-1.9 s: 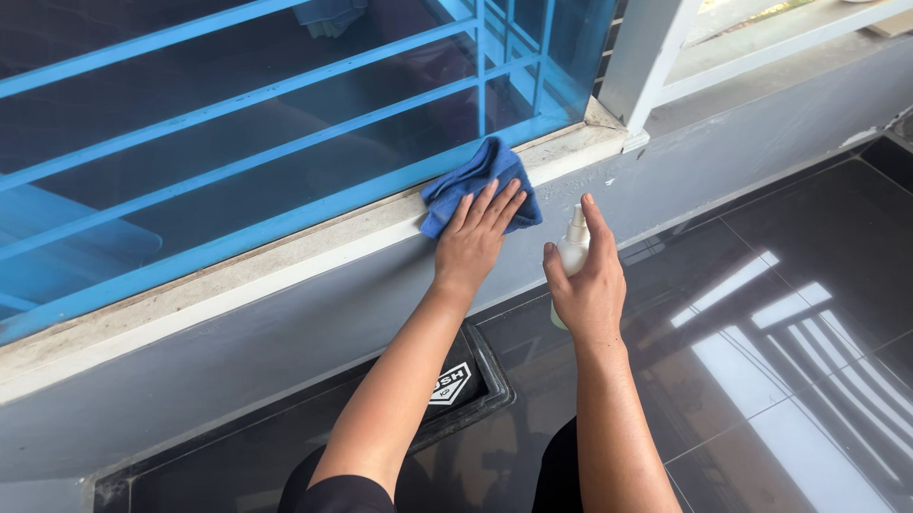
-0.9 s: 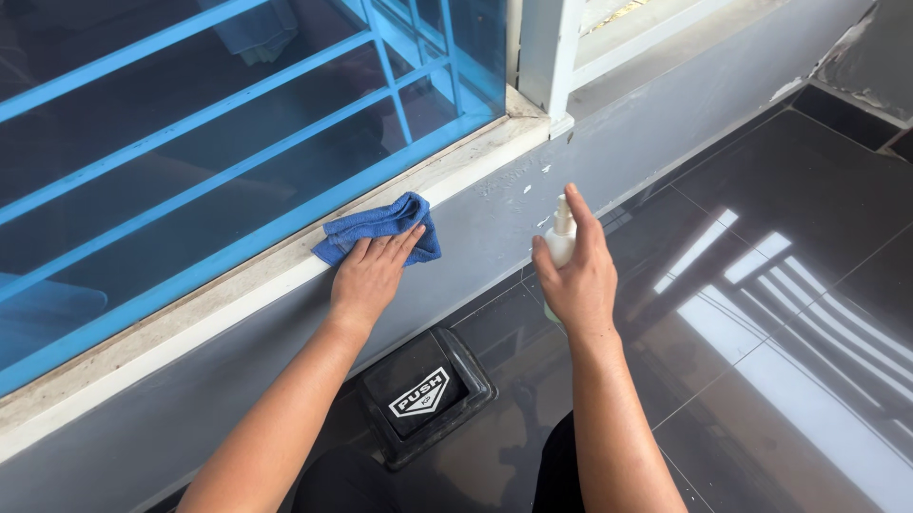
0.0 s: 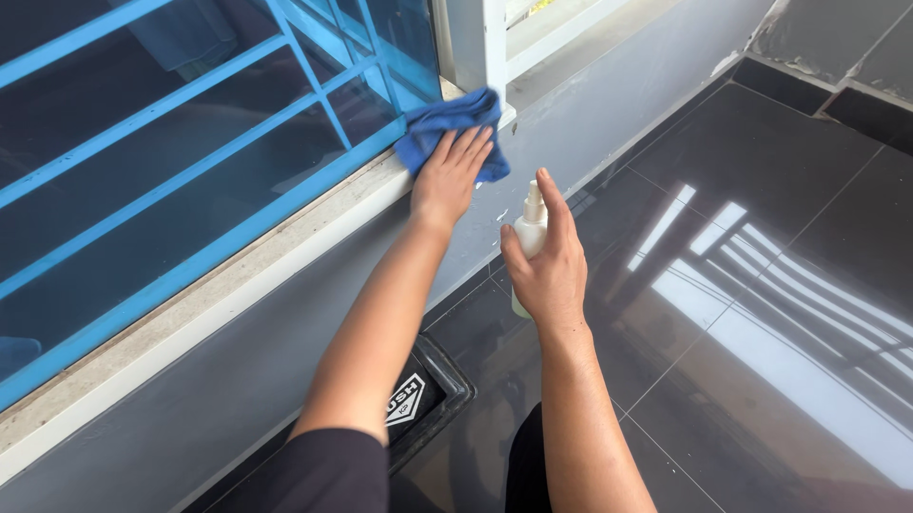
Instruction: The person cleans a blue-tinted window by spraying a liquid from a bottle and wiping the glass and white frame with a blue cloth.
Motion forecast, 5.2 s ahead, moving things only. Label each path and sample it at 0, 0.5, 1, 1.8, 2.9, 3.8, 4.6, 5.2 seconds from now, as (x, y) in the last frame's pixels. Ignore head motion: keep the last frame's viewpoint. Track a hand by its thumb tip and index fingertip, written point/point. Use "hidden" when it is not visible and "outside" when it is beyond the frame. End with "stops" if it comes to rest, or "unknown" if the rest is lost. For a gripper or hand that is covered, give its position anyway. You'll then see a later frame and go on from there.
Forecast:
blue cloth: (454, 135) (444, 159) (316, 259) (413, 178) (345, 224) (190, 334) (60, 438) (137, 383)
small white spray bottle: (529, 245) (525, 249) (501, 252) (466, 251) (403, 256) (298, 319) (216, 385) (203, 377)
left hand: (472, 178)/(488, 139) (457, 198)/(473, 159) (343, 284)/(353, 243) (425, 209)/(441, 169) (363, 246)/(372, 208) (249, 340)/(212, 309) (136, 411)/(70, 411) (205, 371)/(147, 355)
right hand: (505, 230)/(544, 173) (504, 234)/(536, 174) (478, 242)/(504, 182) (442, 238)/(470, 179) (381, 253)/(394, 191) (275, 319)/(268, 263) (201, 392)/(170, 337) (182, 384)/(158, 328)

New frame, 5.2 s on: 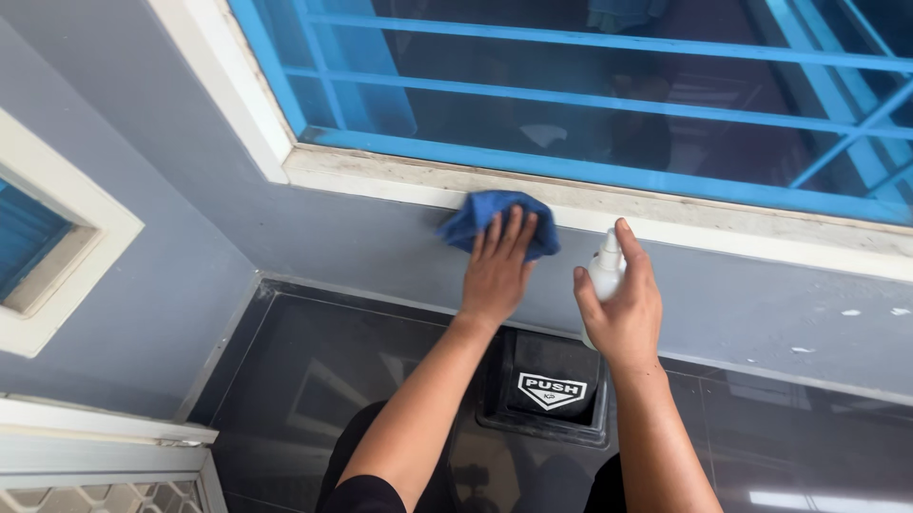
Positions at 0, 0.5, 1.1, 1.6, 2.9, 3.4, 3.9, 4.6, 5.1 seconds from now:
blue cloth: (499, 222) (461, 208) (347, 251) (290, 262) (345, 216) (300, 217) (319, 200) (272, 194) (258, 203)
small white spray bottle: (605, 282) (586, 285) (501, 287) (422, 275) (473, 281) (504, 303) (476, 273) (432, 258) (417, 257)
left hand: (536, 257)/(528, 212) (497, 241)/(488, 198) (359, 251)/(343, 235) (320, 263)/(275, 251) (390, 224)/(359, 198) (354, 212)/(321, 191) (375, 209)/(333, 184) (318, 191)/(282, 168) (303, 196)/(268, 178)
right hand: (580, 269)/(625, 223) (560, 281)/(596, 236) (479, 289)/(500, 246) (408, 277)/(407, 240) (454, 277)/(473, 239) (487, 297)/(510, 259) (458, 274)/(482, 232) (416, 260)/(431, 209) (401, 260)/(418, 208)

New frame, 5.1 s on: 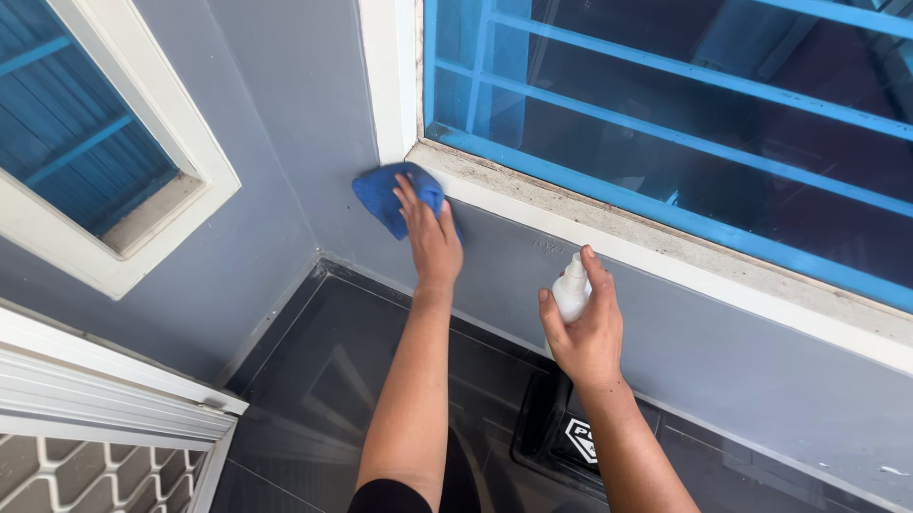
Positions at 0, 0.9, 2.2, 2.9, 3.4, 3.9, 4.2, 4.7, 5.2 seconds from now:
blue cloth: (397, 195) (405, 191) (419, 196) (591, 263) (478, 221) (492, 227) (590, 272) (521, 236) (501, 239)
small white spray bottle: (569, 296) (639, 341) (692, 355) (702, 347) (717, 350) (731, 348) (722, 342) (750, 357) (754, 359)
left hand: (441, 200)/(412, 174) (442, 191)/(409, 168) (465, 203)/(433, 177) (627, 301)/(618, 256) (530, 244)/(500, 212) (537, 251)/(514, 218) (616, 310)/(615, 267) (561, 268)/(550, 231) (553, 257)/(524, 226)
right hand: (546, 294)/(590, 249) (615, 329)/(675, 294) (673, 351)/(737, 309) (680, 342)/(750, 302) (697, 345)/(766, 308) (710, 343)/(783, 307) (700, 340)/(772, 302) (727, 349)/(803, 313) (732, 351)/(811, 318)

